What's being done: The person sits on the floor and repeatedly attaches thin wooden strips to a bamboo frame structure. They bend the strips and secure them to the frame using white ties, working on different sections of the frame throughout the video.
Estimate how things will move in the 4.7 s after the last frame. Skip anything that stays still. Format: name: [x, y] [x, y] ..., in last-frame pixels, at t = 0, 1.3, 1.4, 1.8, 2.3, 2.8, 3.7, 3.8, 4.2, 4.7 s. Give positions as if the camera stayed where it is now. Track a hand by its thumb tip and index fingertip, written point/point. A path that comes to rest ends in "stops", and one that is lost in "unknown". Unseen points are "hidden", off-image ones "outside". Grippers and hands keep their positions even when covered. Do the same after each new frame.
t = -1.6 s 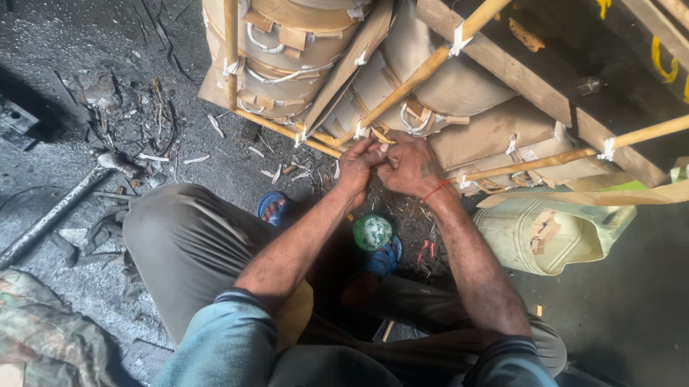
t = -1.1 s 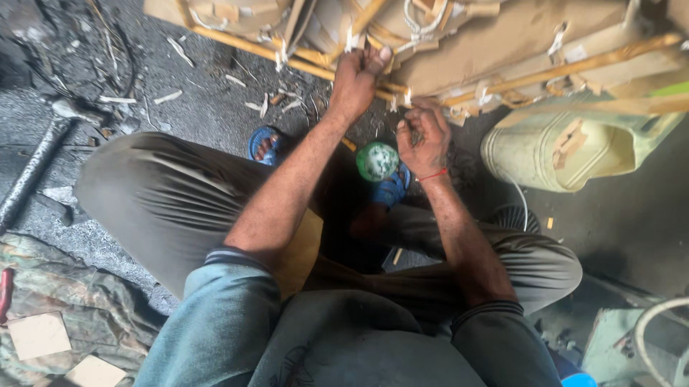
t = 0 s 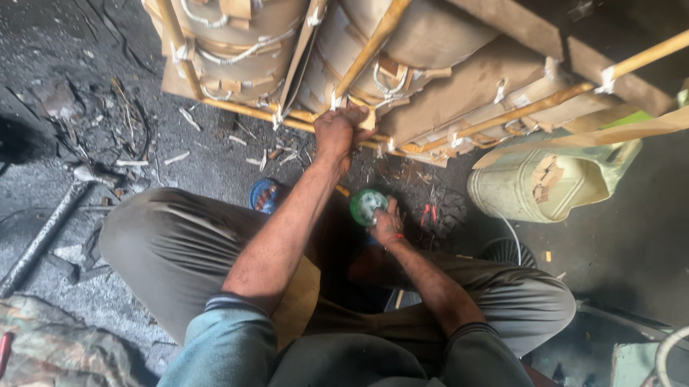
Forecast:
short tan paper strip: [367, 118] [372, 117] [366, 114] [364, 107] [356, 104] [372, 107] [365, 104] [365, 104] [364, 100] [374, 109]
right hand: [367, 231]/[372, 215] [377, 136]/[377, 111] [377, 119]/[374, 107] [380, 103]/[384, 101] [369, 151]/[380, 150] [377, 145]/[383, 142] [384, 109]/[385, 103] [386, 105]/[386, 106] [373, 142]/[376, 136] [389, 144]/[402, 148]

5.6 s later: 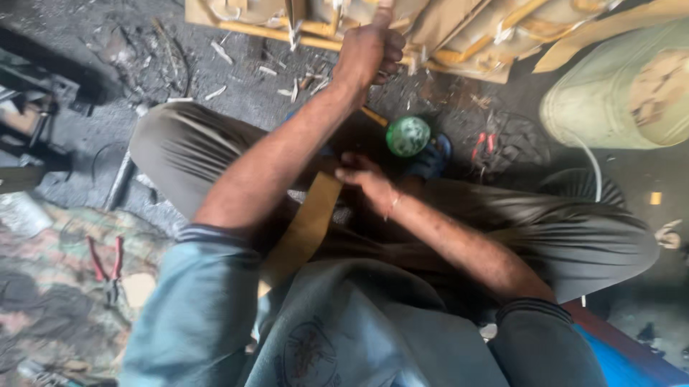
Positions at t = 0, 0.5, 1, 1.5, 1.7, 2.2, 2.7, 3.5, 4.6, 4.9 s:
long wide brown paper strip: [303, 230] [338, 223] [334, 225] [326, 230] [319, 230] [302, 228] stops
narrow folded tan paper strip: hidden hidden hidden [421, 177] [435, 211] [514, 203] [489, 211] [488, 214] [489, 209] [505, 207]
left hand: [382, 4]/[399, 48] [332, 233]/[325, 223] [328, 216]/[316, 232] [355, 243]/[313, 174] [414, 255]/[404, 169] [481, 183]/[484, 180] [442, 194]/[459, 192] [457, 201]/[455, 174] [463, 193]/[470, 164] [497, 196]/[492, 159]
right hand: [343, 176]/[344, 159] [414, 178]/[419, 125] [412, 173]/[404, 140] [473, 170]/[498, 137] [492, 209]/[522, 173] [550, 226]/[607, 201] [534, 233]/[542, 227] [530, 226]/[560, 194] [533, 221]/[560, 182] [544, 213]/[562, 183]

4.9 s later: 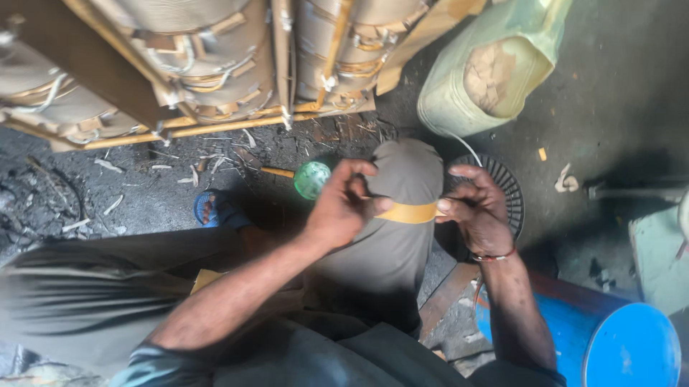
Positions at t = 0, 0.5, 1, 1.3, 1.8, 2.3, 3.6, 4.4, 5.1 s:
narrow folded tan paper strip: [407, 213] [381, 203] [347, 189] [333, 181] [258, 193] [249, 178] [223, 92] [190, 86] [201, 58]
left hand: [389, 206]/[373, 174] [397, 211]/[394, 163] [270, 196]/[288, 175] [326, 197]/[333, 189] [274, 168]/[289, 156] [262, 150]/[276, 138] [200, 47]/[227, 46] [190, 47]/[206, 48] [205, 53]/[211, 45]
right hand: [448, 206]/[456, 173] [481, 177]/[484, 174] [394, 179]/[388, 122] [345, 175]/[323, 107] [285, 160]/[264, 160] [286, 130]/[260, 109] [226, 49]/[224, 40] [206, 59]/[182, 46] [196, 55]/[193, 38]

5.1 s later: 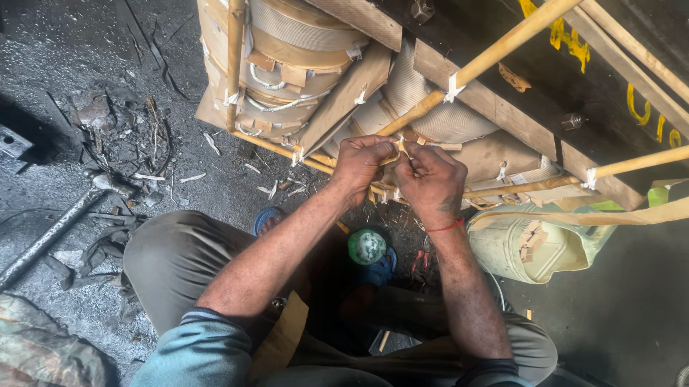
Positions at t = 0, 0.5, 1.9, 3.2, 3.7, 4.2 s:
narrow folded tan paper strip: [394, 154] [425, 142] [439, 140] [391, 175] [434, 142] [435, 146]
left hand: [392, 148]/[398, 145] [397, 146]/[399, 144] [399, 140]/[404, 143] [403, 161]/[383, 170] [398, 146]/[398, 133] [397, 141]/[400, 145]
right hand: [403, 156]/[407, 145] [410, 155]/[412, 142] [386, 189]/[391, 181] [416, 163]/[420, 147] [419, 138]/[405, 140] [392, 194]/[401, 190]

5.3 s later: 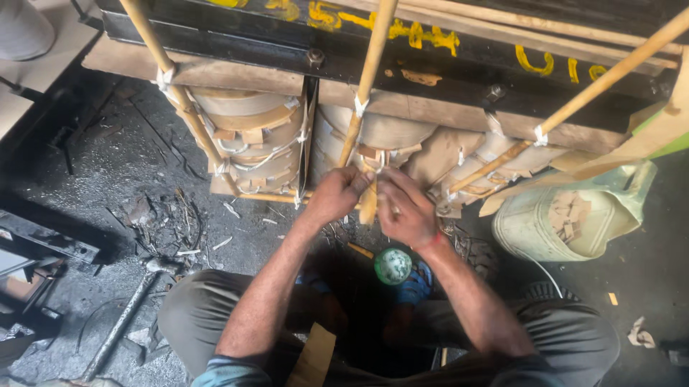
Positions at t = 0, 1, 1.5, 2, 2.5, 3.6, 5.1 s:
narrow folded tan paper strip: [369, 198] [383, 154] [357, 166] [354, 165] [372, 182] [361, 165] [372, 167]
left hand: [372, 174]/[360, 188] [360, 169]/[361, 162] [355, 165]/[357, 160] [356, 165]/[358, 162] [368, 166]/[360, 180] [361, 170]/[367, 166] [374, 186]/[376, 170]
right hand: [384, 187]/[377, 178] [373, 154]/[367, 176] [374, 218]/[384, 207] [364, 193]/[366, 184] [370, 194]/[379, 178] [377, 222]/[382, 208] [388, 159]/[400, 151]

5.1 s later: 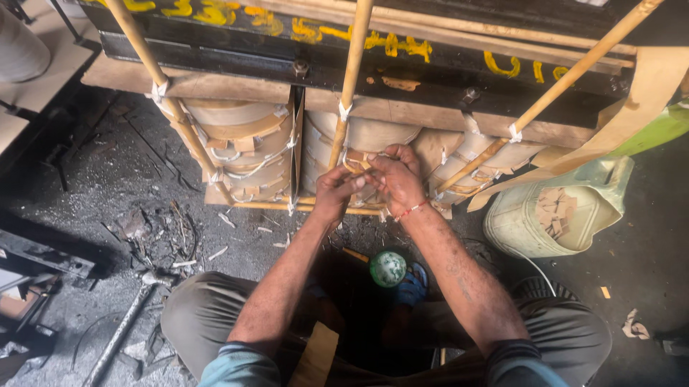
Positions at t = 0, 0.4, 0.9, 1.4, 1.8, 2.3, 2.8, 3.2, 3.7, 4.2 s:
narrow folded tan paper strip: [360, 164] [352, 163] [347, 157] [345, 162] [355, 168] [365, 183] [364, 177] [361, 177] [354, 167] [363, 174]
left hand: [362, 183]/[364, 167] [359, 167]/[360, 163] [354, 168]/[350, 154] [352, 172]/[338, 155] [363, 173]/[357, 163] [362, 172]/[360, 170] [353, 166]/[358, 173] [350, 168]/[357, 169] [353, 162]/[358, 170] [355, 164]/[360, 164]
right hand: [374, 155]/[385, 148] [367, 213]/[368, 206] [363, 205]/[366, 190] [367, 214]/[368, 199] [390, 250]/[391, 233] [386, 291]/[386, 281] [386, 296]/[387, 268] [379, 200]/[369, 175] [365, 200]/[364, 168] [378, 183]/[368, 165]

